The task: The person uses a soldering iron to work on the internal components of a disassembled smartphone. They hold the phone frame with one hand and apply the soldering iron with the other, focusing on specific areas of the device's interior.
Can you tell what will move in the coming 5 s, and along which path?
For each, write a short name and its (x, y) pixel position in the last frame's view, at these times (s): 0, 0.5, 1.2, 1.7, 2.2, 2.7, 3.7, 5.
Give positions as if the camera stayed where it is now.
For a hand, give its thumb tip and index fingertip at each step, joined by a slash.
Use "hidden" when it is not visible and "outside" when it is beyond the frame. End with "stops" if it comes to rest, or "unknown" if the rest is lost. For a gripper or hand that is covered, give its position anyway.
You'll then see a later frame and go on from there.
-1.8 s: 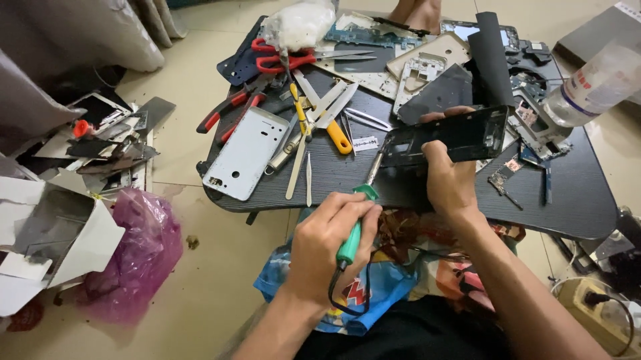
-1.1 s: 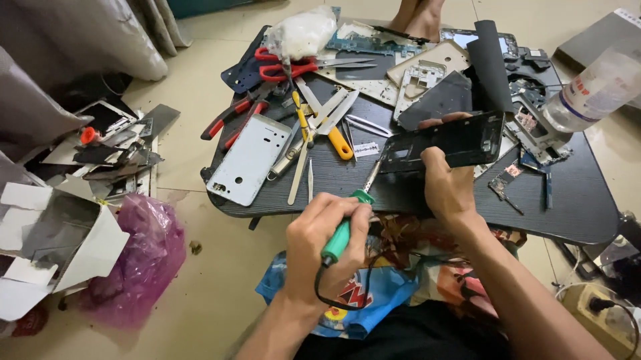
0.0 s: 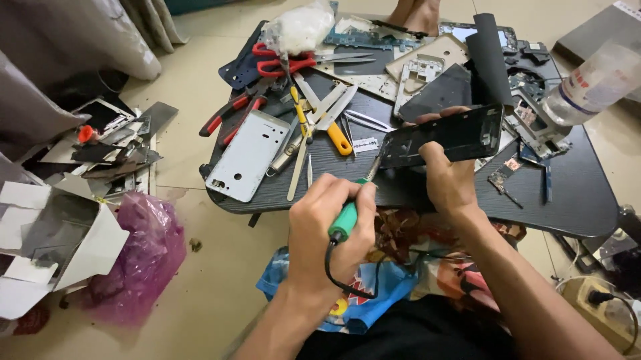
green-handled soldering iron: (363, 184) (363, 182) (361, 183) (355, 185) (357, 186) (352, 186) (344, 185) (358, 183)
left hand: (368, 186)/(367, 209) (368, 179)/(367, 203) (373, 184)/(366, 206) (349, 181)/(348, 203) (355, 183)/(357, 200) (350, 183)/(350, 204) (333, 176)/(335, 203) (359, 183)/(355, 204)

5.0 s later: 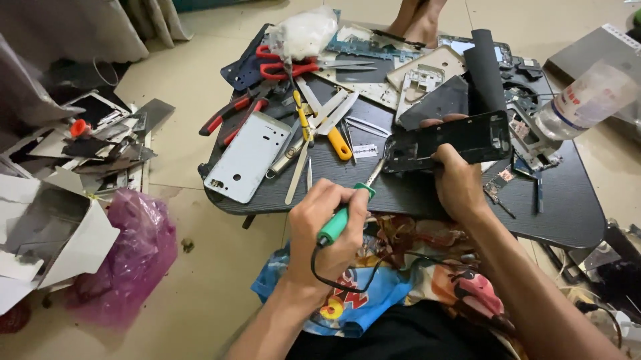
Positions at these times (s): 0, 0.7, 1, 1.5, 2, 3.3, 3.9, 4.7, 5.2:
left hand: (365, 191)/(360, 211) (361, 184)/(359, 208) (375, 195)/(369, 204) (370, 193)/(366, 203) (384, 207)/(381, 208) (393, 213)/(381, 219) (373, 215)/(372, 220) (367, 211)/(370, 210) (366, 207)/(369, 209)
right hand: (431, 159)/(441, 121) (426, 162)/(425, 127) (439, 156)/(442, 122) (439, 155)/(439, 123) (439, 155)/(445, 120) (422, 154)/(436, 122) stops

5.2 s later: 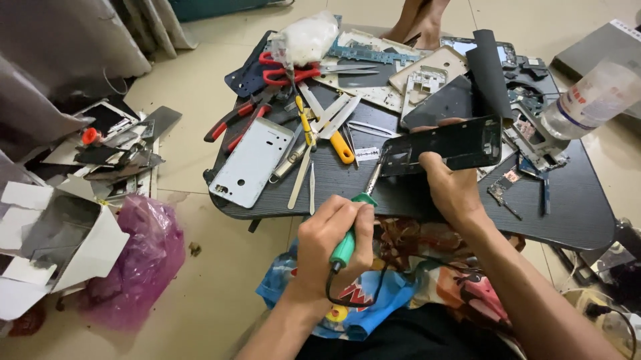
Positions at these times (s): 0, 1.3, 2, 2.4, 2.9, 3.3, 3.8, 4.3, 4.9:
green-handled soldering iron: (363, 200) (365, 197) (366, 199) (366, 195) (369, 194) (369, 191) (366, 179) (370, 193) (376, 187)
left hand: (367, 209)/(370, 211) (367, 198)/(372, 219) (368, 197)/(372, 219) (358, 188)/(368, 211) (370, 191)/(376, 214) (361, 186)/(369, 209) (369, 174)/(374, 195) (377, 192)/(379, 214) (416, 202)/(390, 197)

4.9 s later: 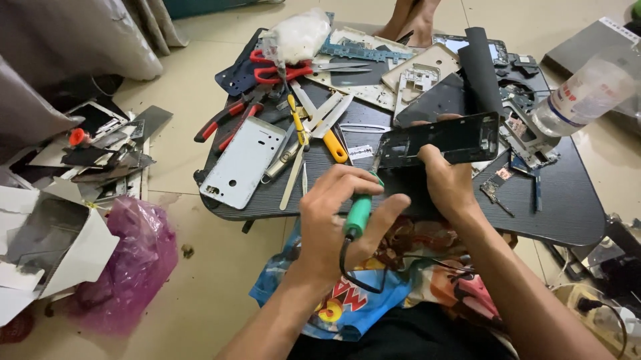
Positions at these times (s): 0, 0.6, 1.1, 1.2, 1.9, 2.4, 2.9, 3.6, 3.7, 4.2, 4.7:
green-handled soldering iron: (369, 184) (371, 193) (373, 196) (373, 195) (368, 198) (367, 198) stops
left hand: (408, 199)/(383, 194) (390, 225)/(387, 233) (398, 232)/(375, 245) (399, 229)/(379, 243) (388, 231)/(372, 244) (377, 229)/(377, 239) (375, 223)/(377, 237) (376, 221)/(377, 235) (376, 221)/(375, 236) (376, 219)/(376, 236) (369, 215)/(374, 224)
right hand: (423, 154)/(436, 119) (422, 151)/(435, 116) (422, 142)/(442, 108) (421, 141)/(432, 110) (420, 144)/(431, 115) (423, 150)/(433, 114) stops

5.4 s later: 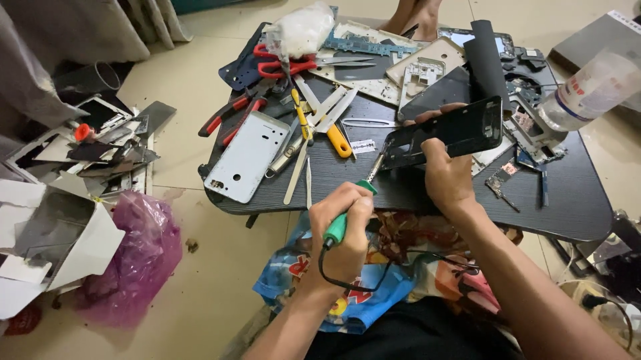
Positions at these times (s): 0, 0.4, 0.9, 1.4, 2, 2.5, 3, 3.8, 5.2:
left hand: (367, 188)/(365, 229) (366, 183)/(368, 216) (363, 186)/(363, 224) (365, 207)/(374, 214) (367, 207)/(373, 218) (367, 209)/(374, 220) (366, 192)/(366, 228) (364, 195)/(364, 234) (357, 192)/(352, 230)
right hand: (422, 139)/(422, 111) (422, 141)/(421, 115) (423, 146)/(435, 116) (429, 147)/(440, 110) (432, 146)/(440, 110) (431, 146)/(438, 109) (424, 144)/(436, 115) (419, 141)/(425, 116) (423, 140)/(415, 118)

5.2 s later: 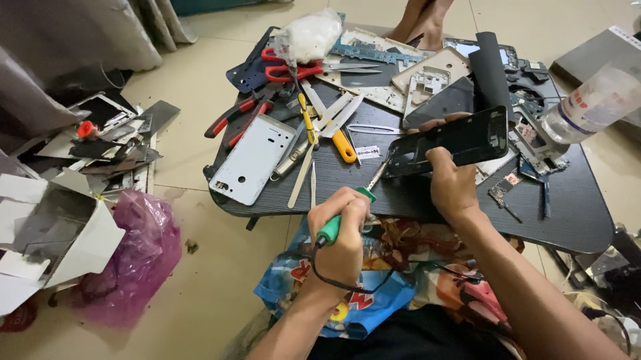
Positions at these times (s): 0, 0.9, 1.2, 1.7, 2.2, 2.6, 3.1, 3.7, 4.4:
green-handled soldering iron: (365, 194) (365, 198) (366, 198) (368, 201) (378, 205) stops
left hand: (362, 197)/(356, 236) (364, 211)/(371, 224) (365, 212)/(373, 224) (370, 216)/(374, 228) (392, 230)/(394, 242) (390, 228)/(391, 241) (392, 225)/(394, 236) (392, 225)/(393, 237) (385, 221)/(386, 236)
right hand: (427, 148)/(419, 126) (432, 153)/(439, 118) (433, 153)/(441, 117) (434, 154)/(444, 120) stops

